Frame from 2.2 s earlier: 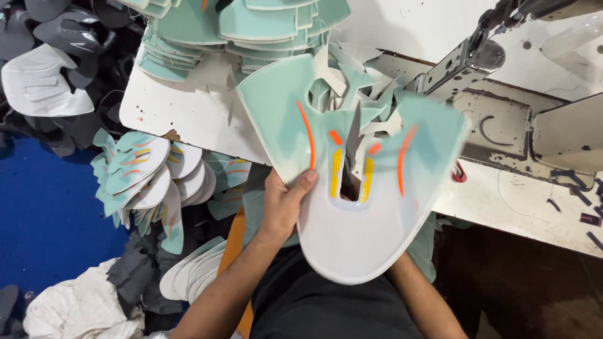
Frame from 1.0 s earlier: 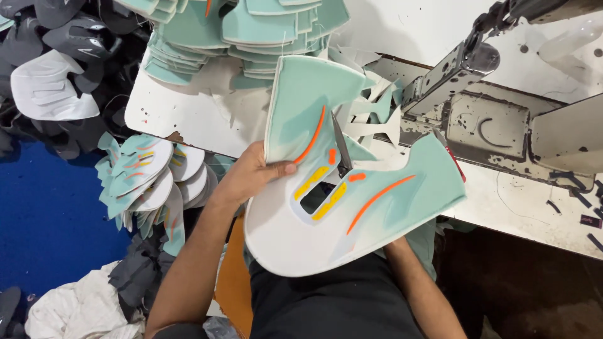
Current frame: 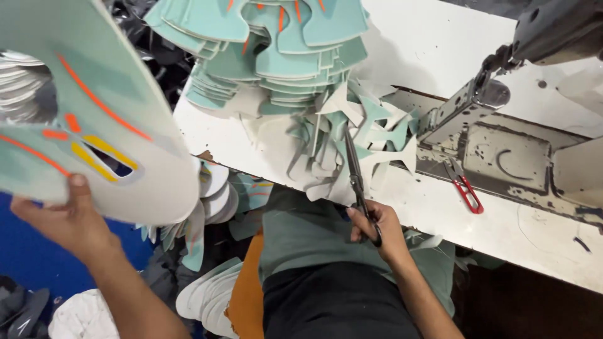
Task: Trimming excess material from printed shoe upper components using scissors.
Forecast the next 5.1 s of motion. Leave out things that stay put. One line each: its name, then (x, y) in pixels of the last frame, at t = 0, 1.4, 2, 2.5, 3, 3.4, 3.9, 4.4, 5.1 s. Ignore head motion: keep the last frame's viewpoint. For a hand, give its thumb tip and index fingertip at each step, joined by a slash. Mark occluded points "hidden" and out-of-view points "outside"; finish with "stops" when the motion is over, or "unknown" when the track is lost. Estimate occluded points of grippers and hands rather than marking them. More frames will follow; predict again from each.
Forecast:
black-handled scissors: (358, 186) (367, 232) (363, 186) (365, 186) (372, 197) (374, 198) (372, 199) (368, 196) (366, 203)
mint and white shoe upper: (94, 146) (178, 214) stops
mint and white shoe upper: hidden (310, 101) (327, 117) (336, 129) (352, 139) (360, 148) (361, 150) (357, 152) (364, 169)
left hand: (83, 178)/(29, 180) (295, 159)/(287, 138) (306, 166)/(304, 148) (315, 171)/(314, 153) (322, 176)/(324, 159) (318, 171)/(321, 154) (318, 170)/(323, 148) (318, 170)/(322, 153) (328, 164)/(320, 140)
right hand: (351, 211)/(352, 221) (349, 225)/(349, 230) (351, 239)/(346, 215) (359, 232)/(357, 215) (364, 227)/(362, 222) (375, 234)/(374, 235) (372, 234)/(375, 238) (365, 228)/(371, 234) (357, 236)/(350, 228)

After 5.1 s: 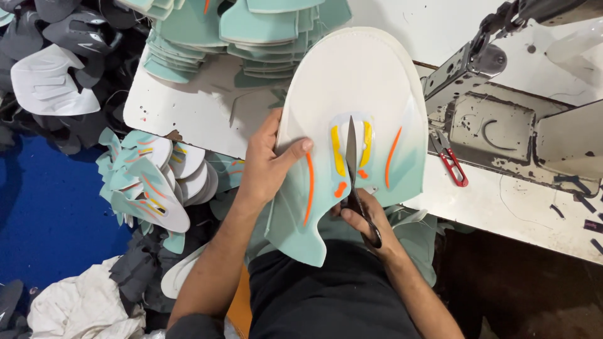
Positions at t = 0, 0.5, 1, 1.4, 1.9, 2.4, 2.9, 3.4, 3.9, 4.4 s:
black-handled scissors: (352, 181) (349, 178) (354, 158) (353, 144) (358, 145) (344, 150) (349, 147) (364, 140) (362, 140) (359, 152)
mint and white shoe upper: (351, 146) (345, 143) (354, 167) (363, 160) (378, 154) (371, 151) (371, 137) (367, 116) (356, 121) (366, 135)
left hand: (313, 141)/(303, 115) (315, 124)/(306, 99) (323, 152)/(319, 127) (313, 142)/(312, 122) (319, 163)/(313, 142) (294, 156)/(288, 127) (303, 164)/(295, 131) (324, 173)/(319, 140) (320, 155)/(313, 132) (320, 149)/(309, 123)
right hand: (345, 215)/(337, 206) (340, 209)/(339, 204) (337, 201)/(332, 185) (337, 200)/(333, 191) (332, 200)/(329, 199) (331, 209)/(333, 216) (338, 213)/(332, 206) (350, 211)/(351, 190) (356, 209)/(357, 186) (373, 225)/(369, 187)

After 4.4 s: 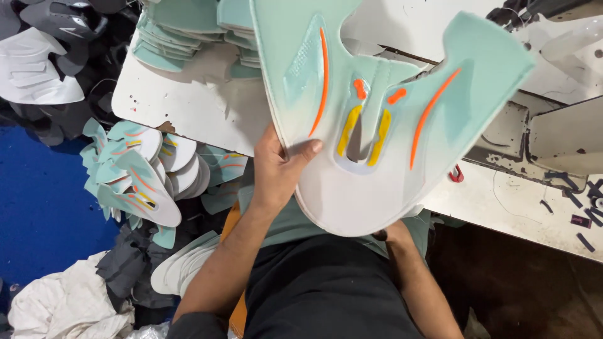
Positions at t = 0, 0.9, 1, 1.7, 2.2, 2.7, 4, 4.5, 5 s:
black-handled scissors: (355, 146) (350, 142) (351, 140) (352, 155) (347, 159) (335, 152) (343, 159) (350, 157) (358, 159)
mint and white shoe upper: (367, 130) (353, 127) (353, 130) (354, 159) (347, 170) (322, 179) (166, 111) (100, 155) (106, 155)
left hand: (321, 144)/(309, 117) (313, 155)/(301, 130) (314, 159)/(302, 133) (315, 163)/(314, 144) (308, 167)/(310, 153) (287, 164)/(290, 146) (127, 155)/(83, 140) (74, 175)/(43, 197) unknown
right hand: (369, 220)/(365, 181) (372, 217)/(372, 185) (372, 215)/(372, 184) (372, 211)/(374, 181) (362, 207)/(367, 175) (360, 210)/(366, 179) (337, 186)/(338, 195) (341, 185)/(343, 198) (347, 189)/(346, 198)

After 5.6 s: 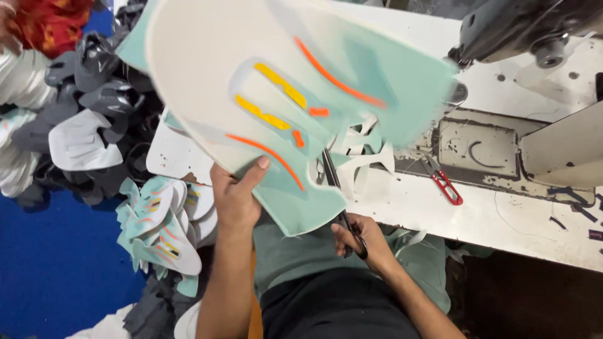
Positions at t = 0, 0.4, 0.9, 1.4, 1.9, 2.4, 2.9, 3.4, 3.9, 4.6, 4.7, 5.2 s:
black-handled scissors: (336, 188) (331, 179) (334, 174) (349, 188) (339, 200) (340, 201) (341, 198) (333, 204) (338, 197) (344, 202) (344, 196) (342, 171)
mint and white shoe upper: (283, 104) (282, 120) (286, 127) (309, 140) (319, 151) (321, 152) (319, 151) (325, 172) (324, 167) (336, 192) (339, 192) (346, 186)
left hand: (265, 160)/(256, 139) (280, 174)/(272, 156) (281, 173)/(274, 155) (295, 178)/(291, 162) (288, 179)/(288, 164) (290, 175)/(289, 162) (288, 171)/(286, 158) (292, 170)/(281, 145) (292, 170)/(281, 152) (305, 178)/(299, 158) (306, 178)/(300, 157) (302, 178)/(295, 151)
right hand: (335, 229)/(339, 236) (330, 236)/(326, 210) (332, 231)/(332, 217) (344, 224)/(337, 215) (341, 236)/(336, 230) (343, 239)/(340, 235) (342, 231)/(348, 238) (331, 241)/(326, 236) (339, 234)/(339, 237) (339, 239)/(337, 223) (338, 237)/(334, 220) (346, 241)/(342, 215)

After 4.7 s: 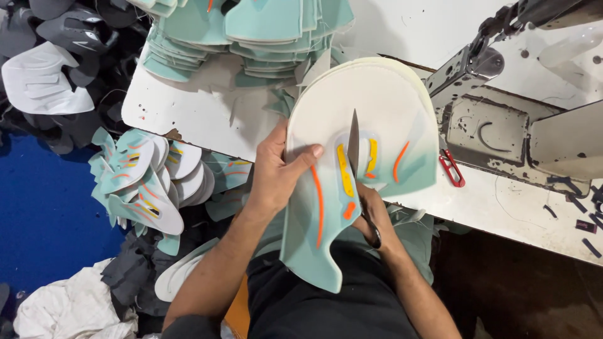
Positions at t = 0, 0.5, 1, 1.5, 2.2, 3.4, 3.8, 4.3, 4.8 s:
black-handled scissors: (354, 171) (353, 143) (339, 149) (341, 147) (342, 149) (345, 145) (345, 152) (346, 166) (339, 156)
mint and white shoe upper: (356, 168) (365, 162) (362, 160) (368, 149) (367, 135) (348, 131) (346, 143) (346, 172) (322, 186)
left hand: (321, 149)/(316, 124) (317, 148)/(311, 117) (303, 155)/(299, 131) (307, 169)/(301, 144) (307, 165)/(299, 134) (316, 158)/(313, 139) (306, 150)/(305, 134) (308, 166)/(311, 152) (292, 165)/(296, 148)
right hand: (344, 214)/(340, 195) (349, 218)/(347, 190) (336, 216)/(329, 207) (325, 206)/(320, 209) (330, 212)/(328, 209) (358, 214)/(356, 194) (370, 220)/(369, 201) (370, 218)/(370, 199) (358, 214)/(360, 193)

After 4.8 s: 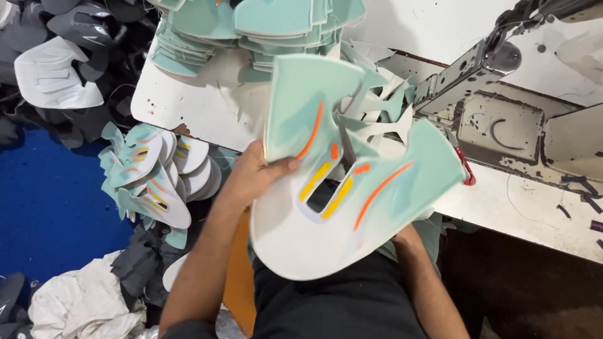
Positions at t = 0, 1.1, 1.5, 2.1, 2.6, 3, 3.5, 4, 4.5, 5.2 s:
black-handled scissors: (347, 155) (346, 166) (365, 160) (360, 167) (368, 229) (358, 159) (367, 168) (360, 176) (360, 177) (355, 178)
mint and white shoe upper: (330, 186) (2, 113) (156, 177) stops
mint and white shoe upper: hidden hidden hidden hidden (319, 77) (325, 92) (337, 105) (347, 124) (348, 125) (355, 138)
left hand: (300, 165)/(304, 148) outside (101, 41)/(15, 31) outside (303, 139)/(295, 115) (316, 149)/(314, 133) (325, 159)/(322, 137) (309, 152)/(309, 137) (308, 150)/(308, 135) (310, 129)/(298, 102)
right hand: (365, 213)/(367, 193) (340, 195)/(342, 201) (352, 189)/(350, 199) (350, 196)/(350, 205) (351, 225)/(337, 199) (346, 204)/(351, 193) (350, 198)/(349, 198) (361, 216)/(350, 206) (358, 212)/(360, 215) (357, 218)/(336, 208)

